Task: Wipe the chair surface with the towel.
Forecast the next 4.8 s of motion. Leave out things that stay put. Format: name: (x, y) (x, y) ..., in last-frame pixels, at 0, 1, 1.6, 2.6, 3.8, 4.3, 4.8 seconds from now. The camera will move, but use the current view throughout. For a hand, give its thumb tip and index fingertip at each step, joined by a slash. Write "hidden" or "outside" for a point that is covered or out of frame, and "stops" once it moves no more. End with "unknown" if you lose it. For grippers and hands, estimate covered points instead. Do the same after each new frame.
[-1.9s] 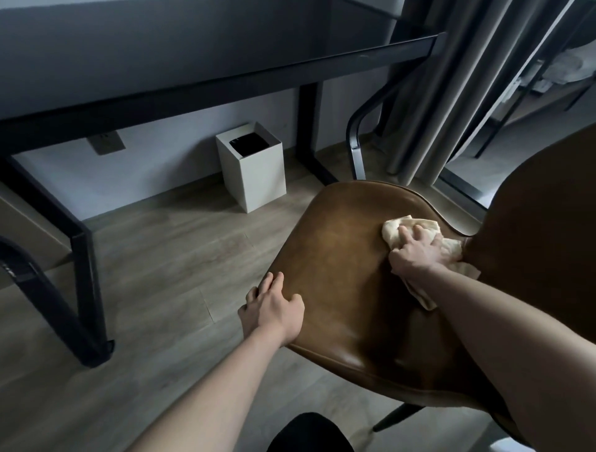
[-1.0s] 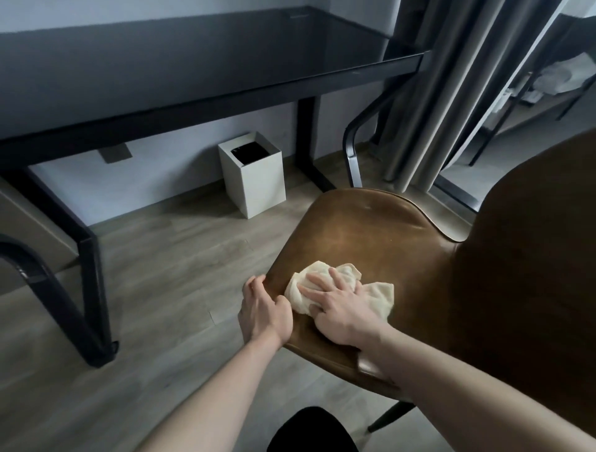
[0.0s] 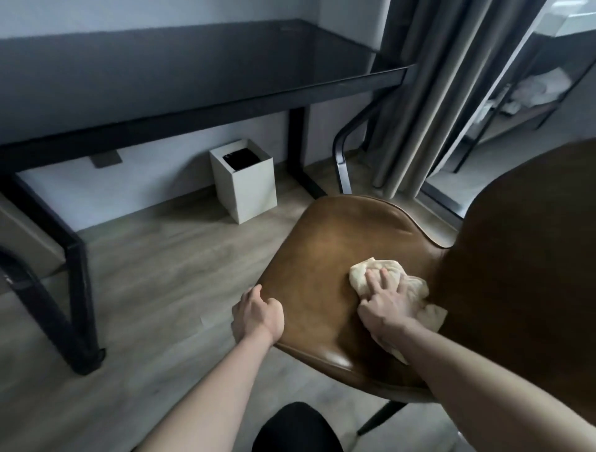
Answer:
cream cloth towel: (391, 294) (354, 235) (362, 315) (339, 248) (335, 243) (345, 307) (405, 282)
brown leather chair: (433, 298) (414, 293) (434, 301) (415, 293) (409, 293) (428, 303) (436, 307)
right hand: (362, 297)/(369, 270) (332, 242)/(328, 222) (344, 325)/(334, 298) (318, 260)/(311, 238) (315, 248)/(309, 231) (323, 323)/(313, 293) (375, 283)/(383, 267)

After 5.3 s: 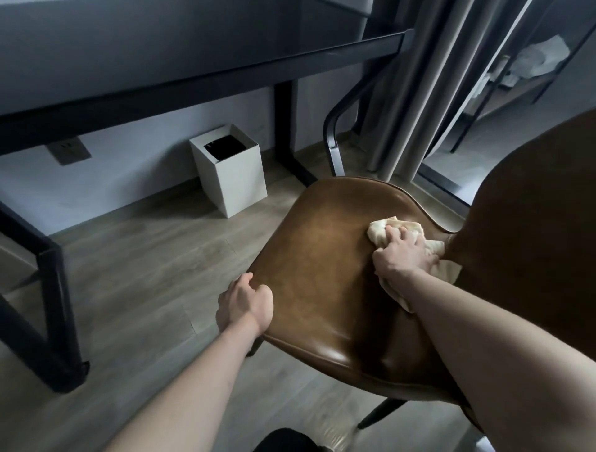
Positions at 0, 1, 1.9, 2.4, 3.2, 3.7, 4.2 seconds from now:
cream cloth towel: (408, 250) (338, 241) (335, 270) (435, 260) hidden hidden hidden
brown leather chair: (433, 284) (414, 275) (428, 273) (428, 273) (417, 275) (372, 277) (355, 279)
left hand: (255, 290)/(248, 271) (246, 247)/(249, 235) (198, 284)/(220, 267) (202, 293)/(244, 252) outside (491, 333)/(488, 276) outside
right hand: (381, 260)/(384, 237) (311, 244)/(315, 215) (328, 276)/(306, 260) (481, 206)/(448, 152) unknown

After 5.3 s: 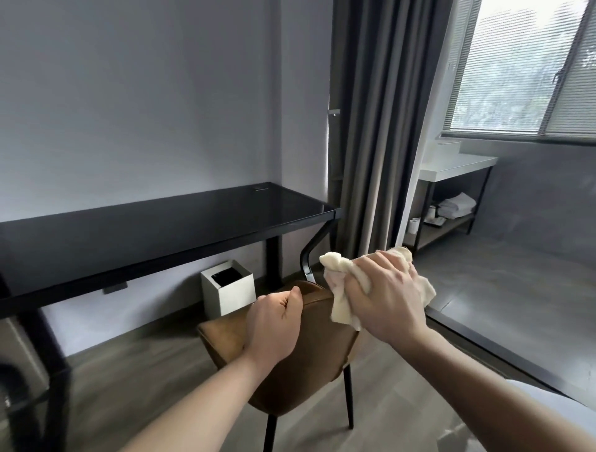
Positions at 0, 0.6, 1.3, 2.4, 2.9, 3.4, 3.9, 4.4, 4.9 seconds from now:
cream cloth towel: (368, 282) (396, 257) (365, 267) (349, 271) (388, 284) (343, 283) (387, 283) (365, 304) (351, 310)
brown leather chair: (303, 352) (306, 347) (301, 343) (297, 339) (307, 332) (292, 342) (307, 331) (305, 332) (302, 334)
left hand: (295, 286)/(290, 324) (295, 285)/(287, 321) (284, 281)/(275, 312) (289, 278)/(280, 304) (282, 282)/(278, 305) (281, 282)/(283, 304) (283, 282)/(281, 306) (280, 279)/(285, 299) (285, 281)/(286, 301)
right hand: (352, 276)/(353, 282) (385, 235)/(381, 244) (367, 257)/(361, 259) (342, 281)/(358, 251) (398, 253)/(384, 263) (332, 278)/(382, 272) (397, 249)/(391, 250) (388, 266)/(379, 276) (370, 280)/(369, 287)

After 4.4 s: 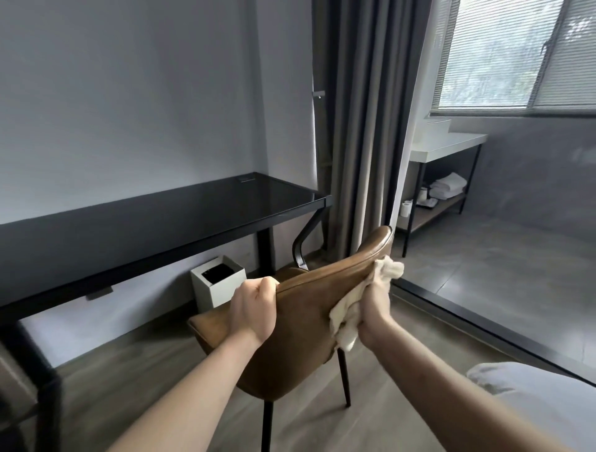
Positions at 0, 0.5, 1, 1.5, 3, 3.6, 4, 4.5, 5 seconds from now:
cream cloth towel: (361, 298) (347, 305) (372, 294) (315, 318) (353, 315) (353, 323) (285, 352) (348, 330) (334, 344)
left hand: (265, 279)/(273, 300) (271, 281)/(275, 301) (267, 281)/(271, 307) (314, 252)/(314, 277) (335, 255)/(306, 287) (334, 255)/(307, 288) (336, 256)/(303, 283) stops
right hand: (384, 256)/(375, 266) (365, 273)/(365, 279) (382, 253)/(363, 264) (344, 284)/(332, 298) (374, 275)/(358, 280) (373, 287)/(359, 296) (309, 313)/(306, 325) (366, 287)/(349, 297) (352, 310)/(346, 314)

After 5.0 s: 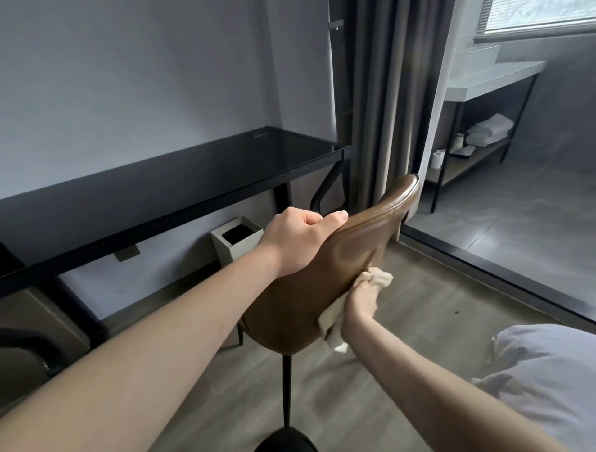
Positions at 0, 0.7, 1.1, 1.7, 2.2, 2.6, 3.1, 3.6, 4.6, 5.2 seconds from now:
cream cloth towel: (349, 305) (374, 285) (360, 303) (371, 285) (354, 301) (294, 334) (369, 299) (315, 344) (351, 322) (285, 369)
brown leather chair: (312, 284) (316, 282) (311, 283) (305, 290) (302, 285) (305, 286) (308, 285) (302, 286) (296, 288) (297, 284)
left hand: (341, 212)/(306, 246) (342, 212)/(307, 247) (341, 213)/(305, 247) (342, 210)/(308, 248) (341, 210)/(312, 248) (340, 209)/(311, 249) (342, 213)/(309, 251) (342, 212)/(306, 247) (342, 211)/(301, 245) (284, 255)/(280, 277)
right hand: (368, 271)/(362, 274) (385, 249)/(381, 252) (372, 278)/(377, 276) (384, 256)/(392, 250) (363, 281)/(382, 270) (292, 314)/(323, 320) (382, 272)/(383, 259) (341, 316)/(349, 315) (367, 295)/(360, 292) (317, 333)/(293, 340)

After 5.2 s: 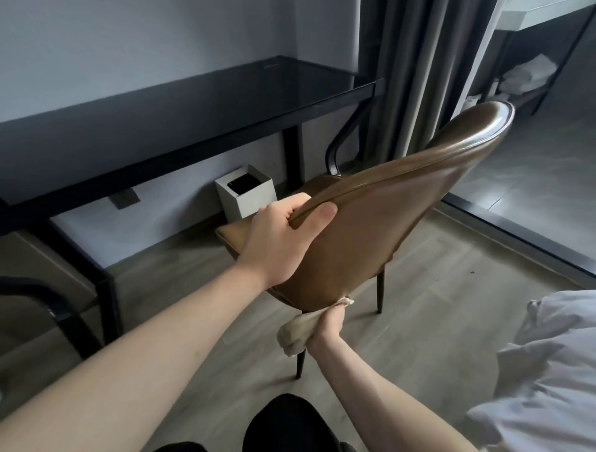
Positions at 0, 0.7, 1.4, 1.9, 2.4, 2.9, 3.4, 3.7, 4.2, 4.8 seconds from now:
cream cloth towel: (307, 326) (299, 350) (356, 288) (385, 252) (476, 126) (459, 145) (408, 177) (448, 168) (371, 236) (363, 245)
brown leather chair: (349, 238) (351, 229) (371, 248) (358, 249) (322, 266) (328, 253) (316, 262) (325, 254) (315, 252) (313, 251)
left hand: (338, 199)/(324, 228) (331, 202)/(311, 218) (470, 161)/(427, 170) (459, 146)/(407, 188) (388, 161)/(356, 197) (358, 140)/(311, 206) (324, 138)/(324, 187) (325, 135)/(346, 187) (326, 137)/(338, 189) (326, 145)/(334, 192)
right hand: (343, 291)/(315, 298) (314, 319)/(304, 323) (393, 259)/(369, 265) (416, 213)/(423, 204) (452, 123)/(481, 62) (476, 100)/(461, 88) (354, 188)/(385, 135) (476, 141)/(486, 116) (401, 212)/(427, 206) (408, 206)/(429, 200)

